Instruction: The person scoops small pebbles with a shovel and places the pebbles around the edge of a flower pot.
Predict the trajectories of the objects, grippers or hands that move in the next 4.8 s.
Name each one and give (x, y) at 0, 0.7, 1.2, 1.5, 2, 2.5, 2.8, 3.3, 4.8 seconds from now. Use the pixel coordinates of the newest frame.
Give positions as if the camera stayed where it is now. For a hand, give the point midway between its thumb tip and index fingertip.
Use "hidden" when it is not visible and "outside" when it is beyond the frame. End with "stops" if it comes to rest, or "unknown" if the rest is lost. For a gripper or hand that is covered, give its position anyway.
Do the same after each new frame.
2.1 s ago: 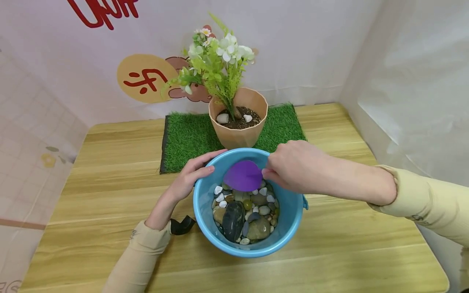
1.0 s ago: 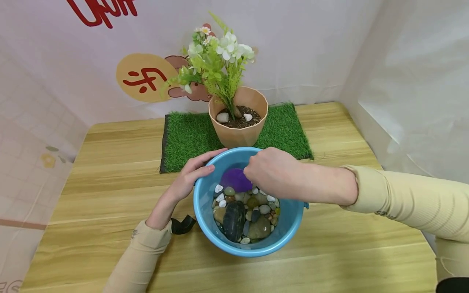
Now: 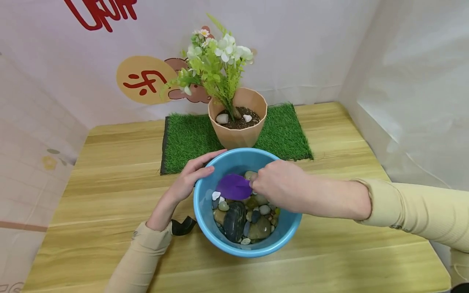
purple shovel: (235, 187) (238, 181) (235, 185) (235, 186) (240, 195) (241, 199) (240, 205) (240, 190) (235, 190)
right hand: (268, 188) (265, 192) (264, 189) (265, 188) (267, 195) (266, 198) (266, 201) (263, 191) (261, 190)

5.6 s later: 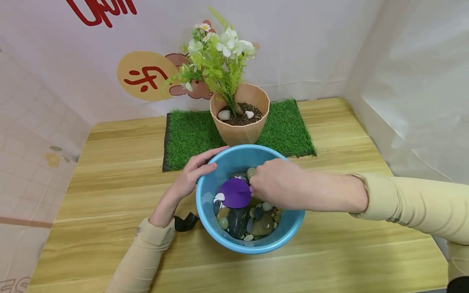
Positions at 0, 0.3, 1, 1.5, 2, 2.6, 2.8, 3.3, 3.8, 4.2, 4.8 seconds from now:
purple shovel: (236, 193) (236, 194) (238, 192) (263, 150) (269, 104) (262, 91) (261, 88) (267, 101) (267, 148) (264, 167) (260, 167)
small white pebble: (220, 197) (219, 199) (216, 196) (240, 148) (251, 102) (244, 103) (243, 109) stops
right hand: (261, 194) (264, 192) (266, 193) (296, 151) (298, 107) (285, 86) (284, 83) (295, 102) (300, 150) (302, 172) (296, 170)

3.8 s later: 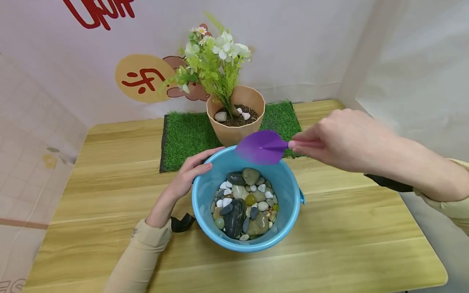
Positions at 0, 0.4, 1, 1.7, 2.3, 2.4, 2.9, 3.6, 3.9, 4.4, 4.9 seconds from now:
purple shovel: (262, 147) (258, 166) (255, 166) (256, 169) (261, 196) (260, 197) (258, 205) (260, 211) (259, 211) (258, 213) (244, 208)
large tan pebble: (251, 177) (251, 177) (251, 177) (256, 184) (252, 214) (251, 216) (251, 226) (254, 227) (253, 227) (253, 227) (232, 223)
right hand: (294, 150) (295, 171) (289, 169) (290, 169) (283, 188) (283, 188) (282, 190) (279, 199) (277, 199) (274, 201) (265, 197)

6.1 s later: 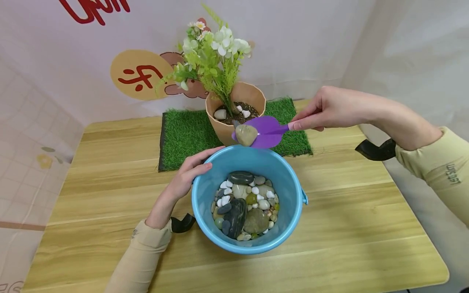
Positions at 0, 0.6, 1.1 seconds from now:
purple shovel: (264, 132) (269, 101) hidden
large tan pebble: (246, 134) (254, 101) hidden
right hand: (295, 131) (291, 100) unknown

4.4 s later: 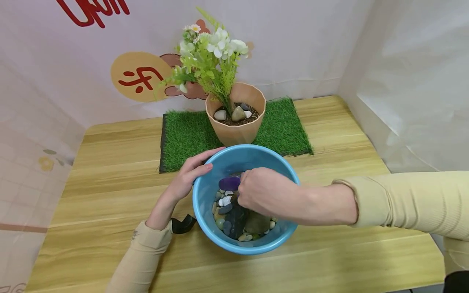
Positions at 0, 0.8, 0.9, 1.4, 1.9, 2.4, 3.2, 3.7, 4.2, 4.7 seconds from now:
purple shovel: (230, 183) (240, 186) (241, 186) (235, 190) (235, 192) (235, 194) (235, 190) (247, 173) (263, 114) (259, 90)
small brown pebble: hidden hidden hidden (225, 196) (226, 197) (225, 196) (222, 192) (234, 176) (249, 114) (241, 99)
small white pebble: hidden hidden (221, 200) (219, 199) (217, 199) (217, 197) (209, 194) hidden hidden hidden
right hand: (259, 189) (260, 181) (259, 179) (255, 186) (260, 190) (261, 194) (265, 188) (281, 172) (294, 118) (281, 91)

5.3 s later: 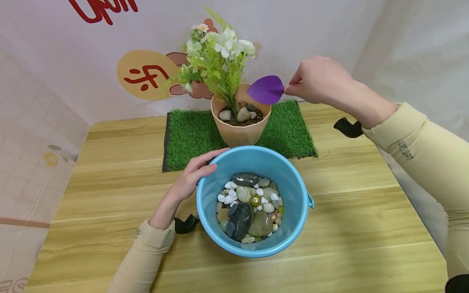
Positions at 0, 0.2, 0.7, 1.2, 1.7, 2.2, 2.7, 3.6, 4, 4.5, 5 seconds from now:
purple shovel: (266, 90) (265, 101) (260, 156) (250, 181) (235, 183) (233, 186) (237, 188) (238, 197) (237, 197) (249, 182) (271, 131)
bunch of small white and beige pebbles: hidden hidden hidden hidden (232, 194) (231, 197) (229, 197) (226, 202) (224, 203) (236, 186) (258, 130)
right hand: (288, 91) (290, 102) (290, 159) (280, 183) (260, 193) (255, 187) (260, 180) (266, 195) (265, 196) (283, 182) (306, 137)

